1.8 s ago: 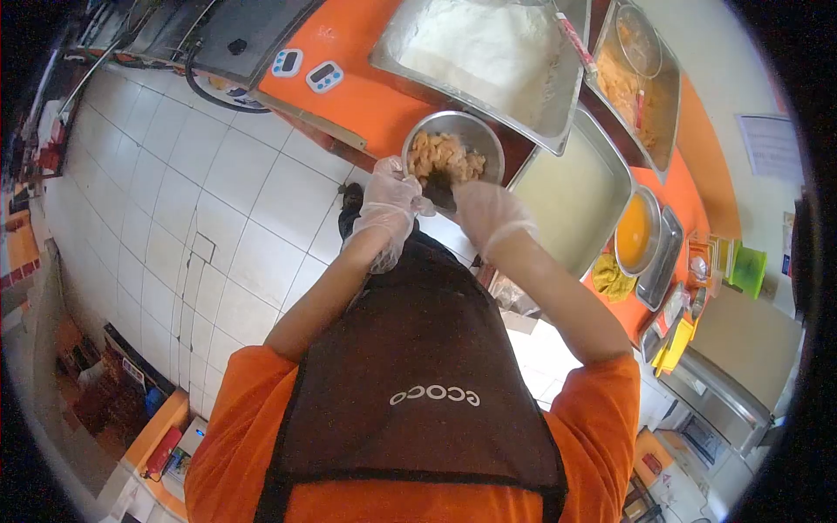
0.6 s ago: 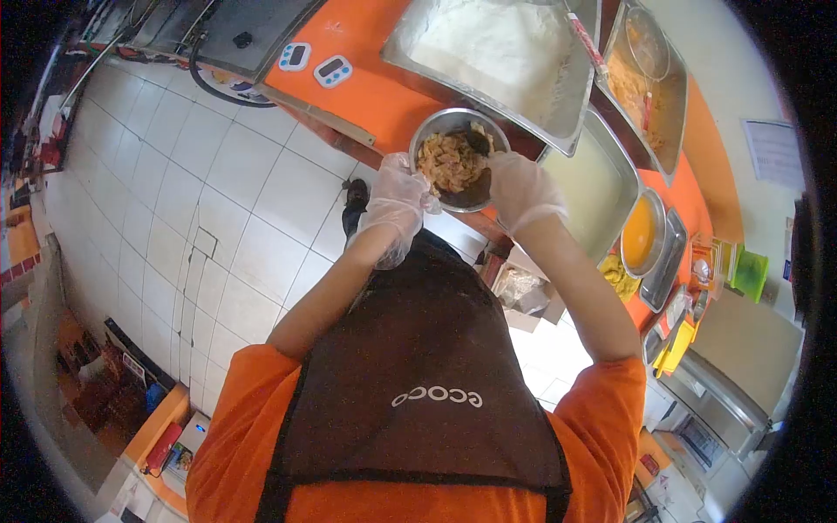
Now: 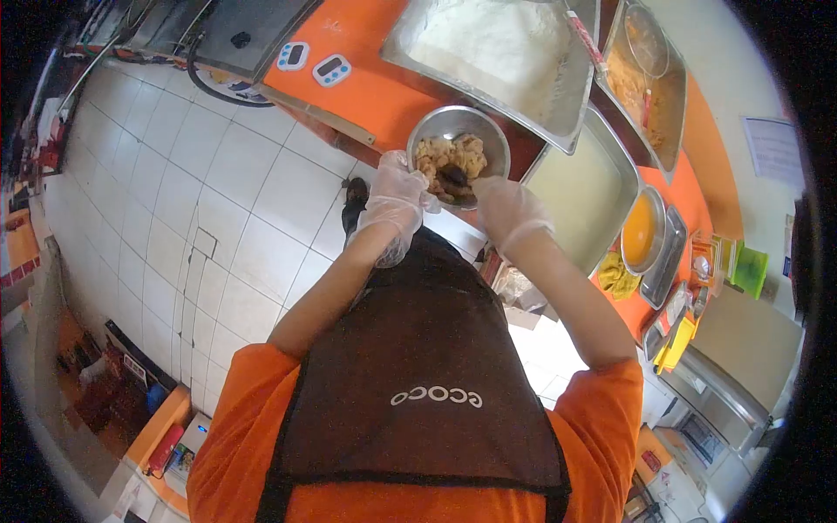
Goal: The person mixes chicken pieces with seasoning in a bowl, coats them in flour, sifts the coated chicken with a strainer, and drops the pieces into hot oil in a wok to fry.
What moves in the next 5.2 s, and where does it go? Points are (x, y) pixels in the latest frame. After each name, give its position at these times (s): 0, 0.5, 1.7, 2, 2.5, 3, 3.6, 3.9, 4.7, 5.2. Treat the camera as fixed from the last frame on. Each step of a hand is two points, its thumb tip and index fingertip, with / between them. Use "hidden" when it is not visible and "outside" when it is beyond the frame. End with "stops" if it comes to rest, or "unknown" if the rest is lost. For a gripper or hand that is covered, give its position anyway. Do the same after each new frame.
small steel mixing bowl: (458, 156) (450, 157) (542, 1) (522, 6) outside outside stops
black spoon: (462, 180) (453, 153) (551, 41) (526, 33) outside outside stops
bunch of chicken pieces: (449, 163) (434, 168) (481, 95) (481, 95) (481, 95) (481, 95) (489, 92) (492, 76) (484, 86) (490, 69)
left hand: (425, 178)/(415, 163) (416, 180)/(408, 168) outside outside outside outside (461, 78)/(458, 75) (488, 53)/(480, 49) (460, 68)/(458, 60) (471, 53)/(471, 50)
right hand: (484, 199)/(486, 197) (471, 177)/(470, 179) (595, 73)/(589, 72) (582, 35)/(580, 15) (575, 39)/(572, 33) (509, 70)/(506, 70) (495, 74)/(494, 68) (515, 73)/(518, 61) (501, 65)/(502, 63) (522, 79)/(512, 66)

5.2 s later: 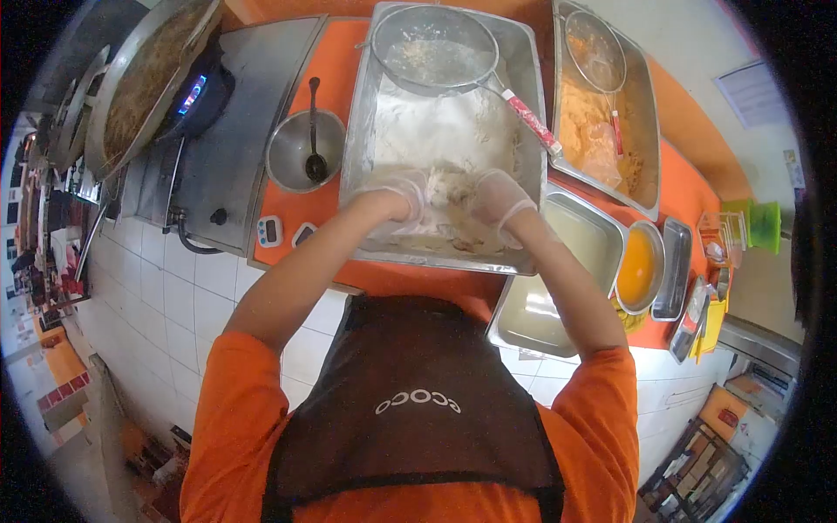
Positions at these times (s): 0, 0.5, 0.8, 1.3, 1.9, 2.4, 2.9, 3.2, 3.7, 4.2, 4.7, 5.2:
bunch of chicken pieces: (442, 200) (445, 206) (440, 214) (442, 210) (442, 217) (434, 219) (436, 217) (445, 219) (438, 215) (447, 210) (444, 202) (449, 207)
left hand: (416, 208)/(416, 196) (433, 201)/(421, 196) (406, 217)/(408, 208) (423, 224)/(419, 216) (421, 218)/(419, 209) (402, 212)/(400, 205) (423, 195)/(413, 183) (430, 180)/(413, 162) (435, 220)/(428, 219) (437, 201)/(430, 190) (429, 214)/(423, 207) (415, 207)/(410, 205)
right hand: (475, 200)/(463, 185) (459, 168)/(465, 163) (448, 207)/(440, 191) (457, 227)/(450, 201) (439, 222)/(439, 194) (430, 216)/(429, 208) (438, 185)/(430, 173) (471, 161)/(473, 156) (447, 217)/(452, 205) (469, 200)/(468, 187) (457, 219)/(458, 197) (476, 182)/(466, 170)

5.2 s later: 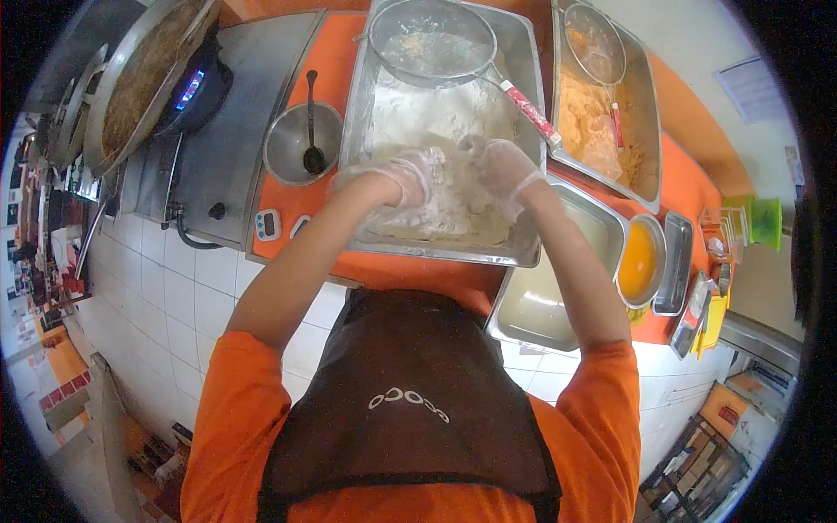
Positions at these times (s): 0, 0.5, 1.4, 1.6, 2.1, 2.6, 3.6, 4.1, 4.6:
bunch of chicken pieces: (447, 199) (443, 192) (441, 200) (446, 183) (444, 194) (443, 206) (441, 203) (435, 211) (441, 191)
left hand: (413, 197)/(408, 196) (418, 203)/(418, 193) (418, 206)/(415, 195) (411, 196)/(407, 186) (421, 175)/(425, 166) (422, 207)/(414, 200) (405, 194)/(402, 191) (408, 212)/(407, 203) (413, 186)/(419, 173)
right hand: (475, 173)/(464, 162) (463, 205)/(463, 192) (444, 222)/(428, 186) (482, 199)/(484, 189) (469, 170)/(462, 156) (455, 210)/(462, 199) (472, 194)/(478, 192) (438, 192)/(425, 169) (470, 201)/(481, 192)

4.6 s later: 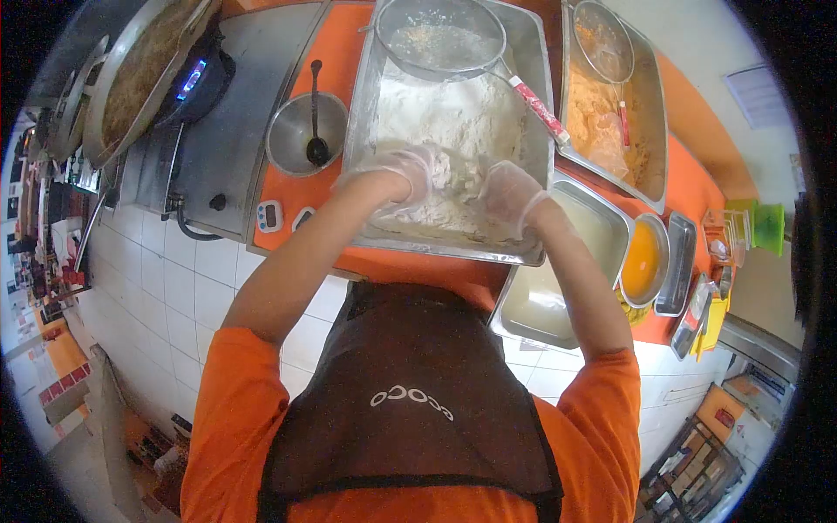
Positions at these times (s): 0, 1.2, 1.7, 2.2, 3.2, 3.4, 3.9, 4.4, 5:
bunch of chicken pieces: (447, 186) (462, 195) (442, 204) (452, 182) (447, 191) (452, 192) (444, 196) (447, 191) (440, 202)
left hand: (419, 180)/(425, 167) (439, 213)/(441, 203) (427, 216)/(426, 212) (418, 190)/(413, 188) (437, 188)/(433, 187) (440, 176)/(423, 168) (435, 162)/(427, 161) (426, 187)/(420, 183) (409, 161)/(415, 152)
right hand: (476, 197)/(487, 187) (475, 184)/(477, 173) (444, 206)/(446, 186) (479, 185)/(486, 173) (460, 205)/(467, 197) (469, 189)/(478, 184) (476, 171)/(478, 154) (463, 192)/(473, 193) (482, 164)/(477, 163)

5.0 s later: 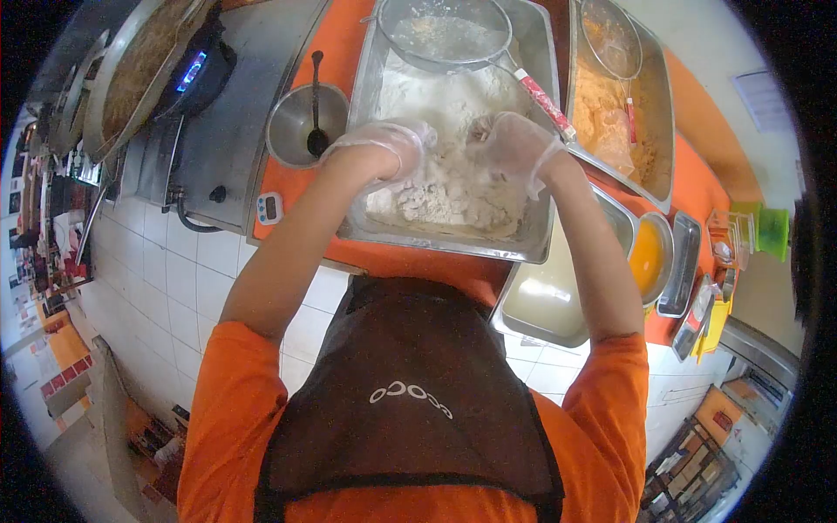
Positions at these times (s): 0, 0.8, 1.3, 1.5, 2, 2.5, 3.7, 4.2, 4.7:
bunch of chicken pieces: (442, 196) (448, 197) (450, 196) (455, 192) (470, 123) (456, 28) (444, 28) stops
left hand: (411, 154)/(417, 145) (438, 166)/(439, 156) (449, 172)/(444, 171) (458, 173)/(453, 189) (472, 78)/(458, 93) outside (391, 112)/(390, 110) (420, 183)/(417, 181) (437, 206)/(434, 204)
right hand: (486, 158)/(480, 156) (452, 174)/(450, 169) (458, 200)/(455, 191) (454, 193)/(451, 188) (473, 83)/(462, 93) (458, 4)/(453, 4) (475, 103)/(478, 101) (465, 180)/(461, 173) (432, 212)/(431, 212)

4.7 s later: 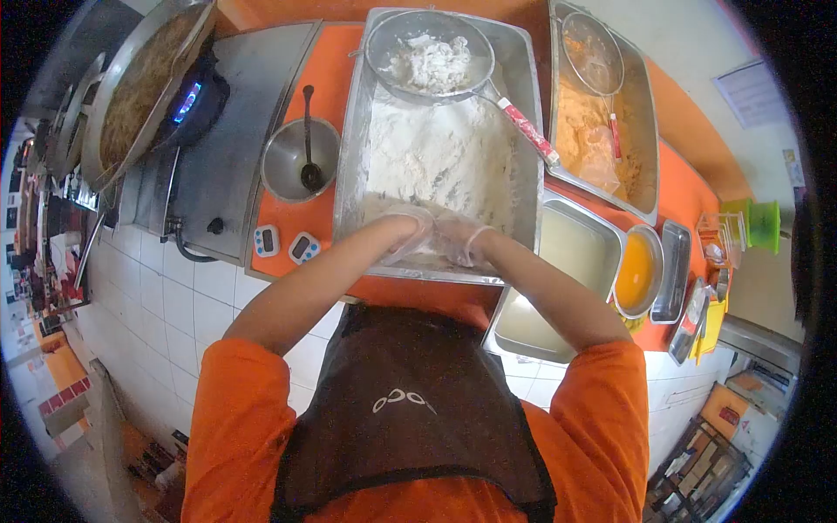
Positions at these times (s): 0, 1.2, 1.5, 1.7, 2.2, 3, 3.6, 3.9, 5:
left hand: (428, 234)/(425, 232) (394, 143)/(392, 141) (393, 135)/(384, 126) (363, 147)/(352, 144) (382, 149)/(375, 141) (428, 216)/(431, 230) (406, 19)/(431, 34) (425, 129)/(443, 132) (386, 154)/(407, 157)
right hand: (423, 242)/(422, 242) (416, 201)/(414, 193) (412, 175)/(414, 169) (376, 201)/(378, 195) (388, 237)/(391, 236) (418, 224)/(411, 227) (471, 43)/(470, 40) (439, 138)/(441, 135) (447, 157)/(455, 145)

